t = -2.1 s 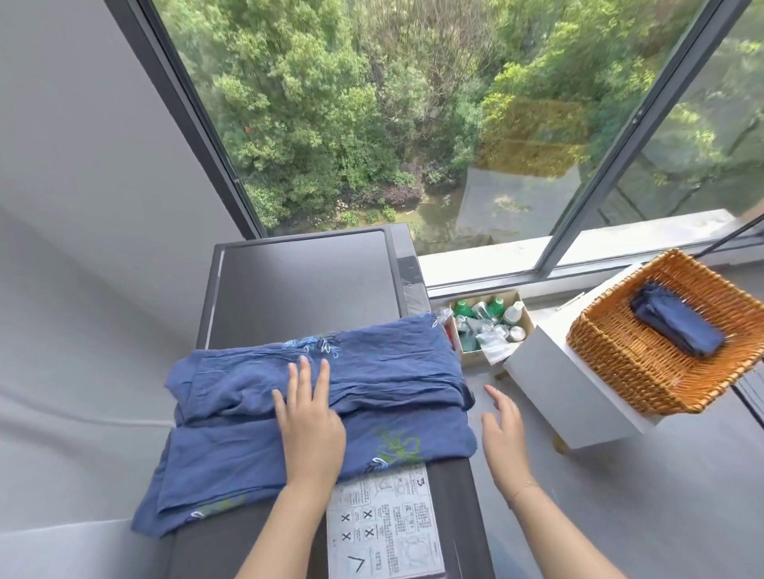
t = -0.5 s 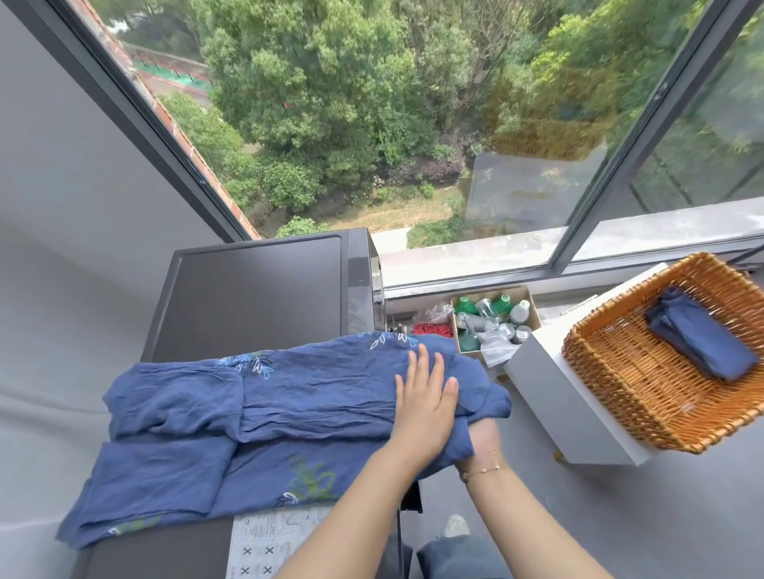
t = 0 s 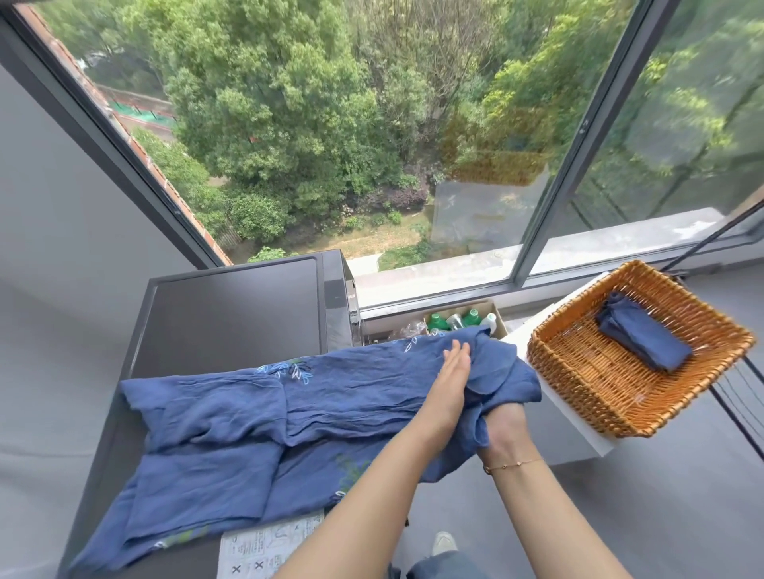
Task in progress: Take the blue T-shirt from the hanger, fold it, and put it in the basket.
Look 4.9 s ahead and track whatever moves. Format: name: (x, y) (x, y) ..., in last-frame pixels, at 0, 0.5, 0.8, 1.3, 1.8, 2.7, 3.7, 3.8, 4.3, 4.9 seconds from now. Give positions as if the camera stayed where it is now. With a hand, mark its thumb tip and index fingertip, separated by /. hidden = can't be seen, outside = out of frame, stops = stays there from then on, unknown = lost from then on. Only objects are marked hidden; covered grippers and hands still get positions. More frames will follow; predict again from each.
blue T-shirt with leaf embroidery: (316, 430) (212, 450) (226, 445) (232, 445) (222, 452) (231, 446) (200, 473) (208, 467) (210, 465) (226, 464)
left hand: (472, 351)/(464, 341) (266, 368)/(310, 362) unknown

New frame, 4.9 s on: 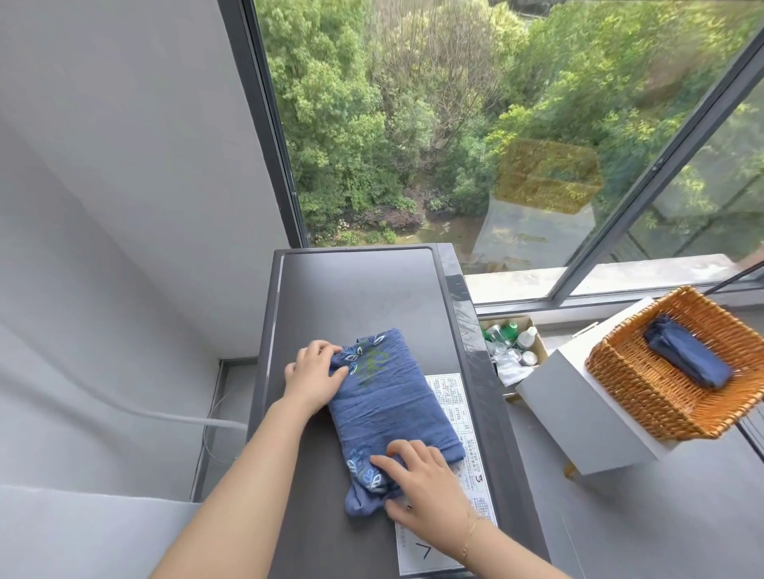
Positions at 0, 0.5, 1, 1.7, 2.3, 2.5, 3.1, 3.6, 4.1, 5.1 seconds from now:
blue T-shirt with leaf embroidery: (390, 415) (394, 425) (406, 435) (409, 439) (411, 439) (409, 438) (415, 442) (448, 452) (578, 436) (739, 386)
left hand: (344, 362)/(338, 347) (338, 427)/(355, 398) (312, 431)/(319, 432) (349, 478)/(353, 502) (350, 410)/(354, 420) (342, 410)/(348, 420) (364, 433)/(375, 447) (397, 409)/(403, 412) (565, 383)/(569, 387) outside/(763, 327)
right hand: (389, 516)/(372, 471) (465, 428)/(475, 445) (482, 395)/(478, 381) (495, 444)/(496, 456) (463, 378)/(462, 380) (461, 371)/(454, 378) (458, 407)/(461, 417) (508, 426)/(502, 419) (693, 419)/(700, 401) outside

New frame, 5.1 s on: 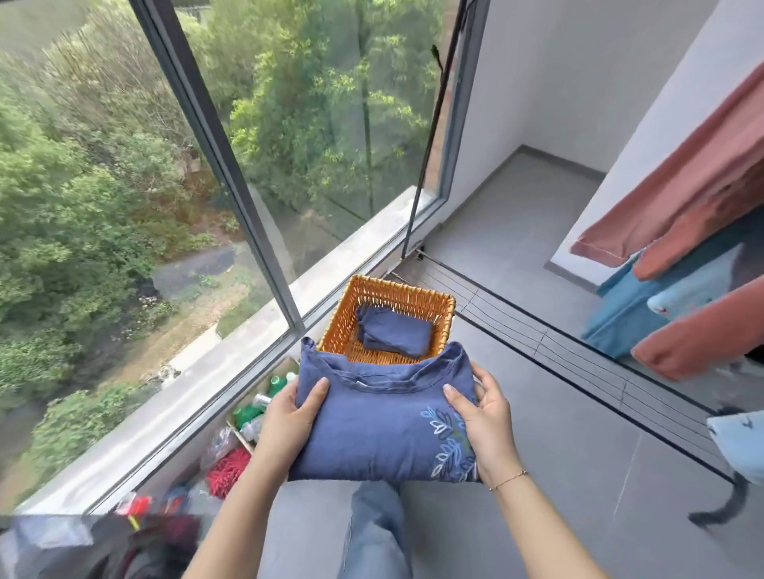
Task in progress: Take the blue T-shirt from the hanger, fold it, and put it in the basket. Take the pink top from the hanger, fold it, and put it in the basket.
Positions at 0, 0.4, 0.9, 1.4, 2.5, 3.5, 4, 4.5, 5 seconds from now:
blue T-shirt with leaf embroidery: (384, 418) (377, 327) (390, 325) (393, 321) (400, 329) stops
pink top with white lettering: (680, 179) (680, 179) (680, 179) (680, 179) (680, 179) (680, 179) (680, 179) outside (732, 52)
left hand: (325, 380)/(330, 387) (342, 298)/(344, 307) (362, 304)/(359, 311) (371, 316)/(366, 302) (385, 299)/(389, 289) (685, 143)/(714, 137) outside outside outside
right hand: (444, 388)/(457, 362) (421, 315)/(431, 303) (422, 316)/(427, 313) (424, 321)/(431, 312) (429, 313)/(422, 308) (759, 177)/(733, 177) outside outside outside

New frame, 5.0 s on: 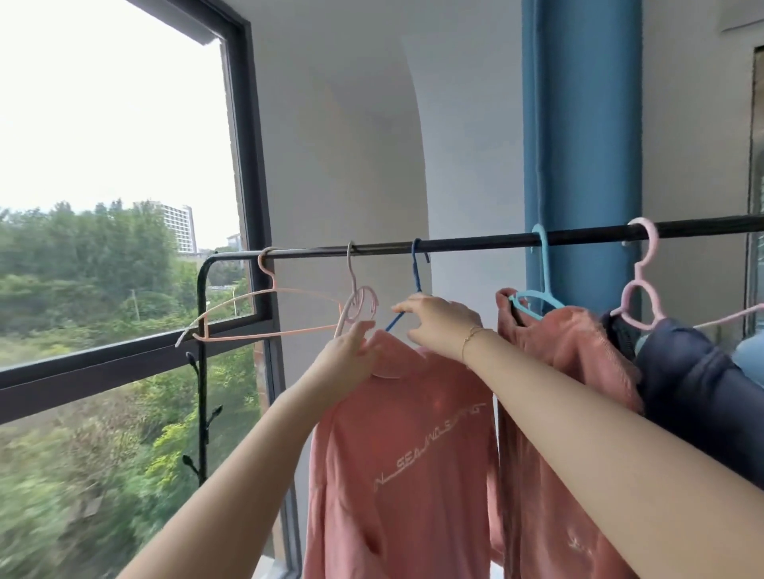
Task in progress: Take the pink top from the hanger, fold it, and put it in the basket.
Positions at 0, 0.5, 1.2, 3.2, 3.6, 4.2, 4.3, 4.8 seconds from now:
pink top with white lettering: (406, 460) (404, 457) (393, 490) outside hidden hidden hidden hidden
left hand: (379, 343)/(378, 322) (375, 361)/(380, 361) (317, 433)/(300, 436) outside unknown
right hand: (418, 325)/(392, 307) (398, 319)/(399, 317) (393, 312)/(393, 305) outside outside unknown

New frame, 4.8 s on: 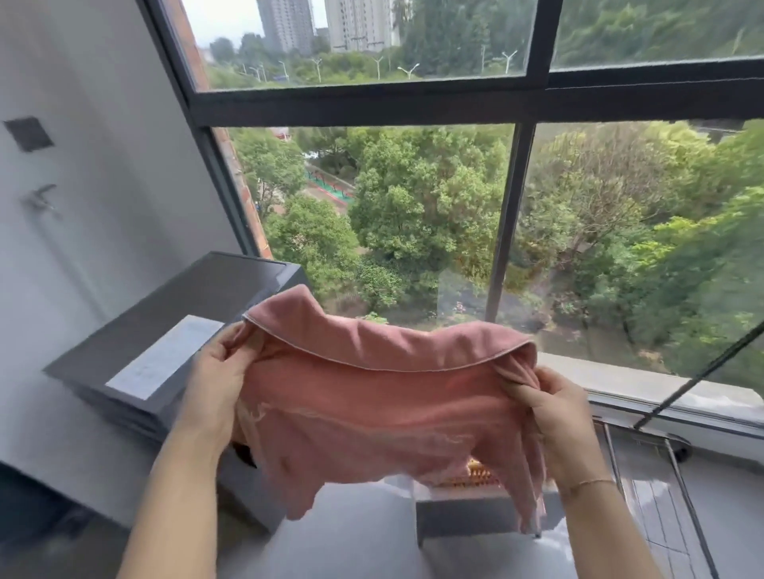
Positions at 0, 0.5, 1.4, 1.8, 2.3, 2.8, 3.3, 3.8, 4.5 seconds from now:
pink top with white lettering: (388, 406) (245, 456) (110, 345) (127, 292) (129, 316) (150, 338) (160, 320) (183, 304) (157, 303)
left hand: (264, 330)/(272, 319) (67, 367)/(77, 368) (8, 305)/(16, 309) (45, 254)/(50, 258) (63, 289)/(62, 289) (102, 332)/(94, 334) (104, 308)/(105, 317) (118, 306)/(115, 312) (107, 312)/(103, 303)
right hand: (496, 375)/(500, 369) (369, 346)/(367, 362) (230, 258)/(223, 251) (197, 203)/(196, 202) (157, 236)/(158, 230) (153, 348)/(169, 335) (168, 313)/(193, 303) (178, 293)/(199, 284) (171, 353)/(167, 341)

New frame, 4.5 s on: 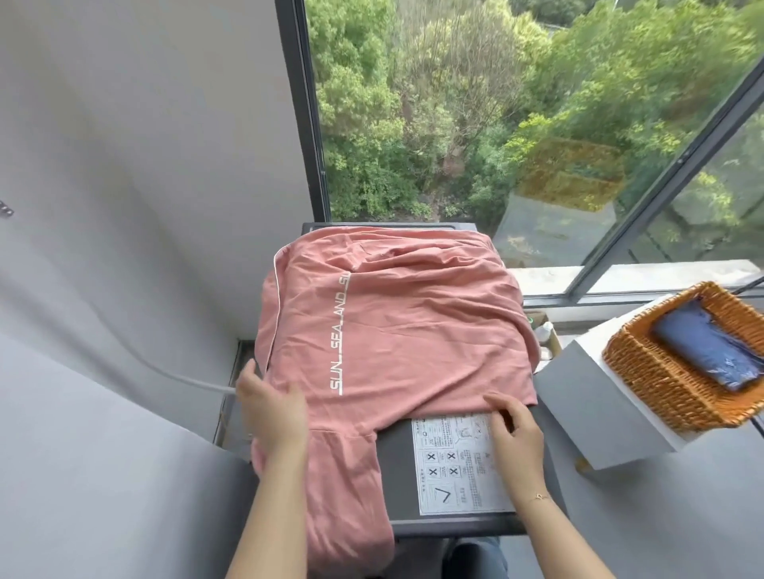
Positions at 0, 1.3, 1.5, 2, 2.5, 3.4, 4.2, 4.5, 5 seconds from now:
pink top with white lettering: (394, 340) (406, 341) (408, 335) (407, 352) (401, 358) (389, 371) (393, 368) (393, 363) (397, 331)
left hand: (286, 380)/(256, 366) (430, 443)/(432, 420) (429, 425)/(428, 420) (446, 454)/(433, 438) (376, 423)/(380, 432) (270, 447)/(251, 450) (292, 478)/(276, 485) (286, 473)/(302, 480) (290, 387)/(304, 380)
right hand: (496, 417)/(480, 400) (559, 413)/(543, 426) (550, 401)/(547, 404) (554, 439)/(564, 437) (568, 453)/(591, 442) (471, 468)/(465, 470) (461, 473)/(443, 478) (528, 441)/(532, 441) (573, 370)/(559, 384)

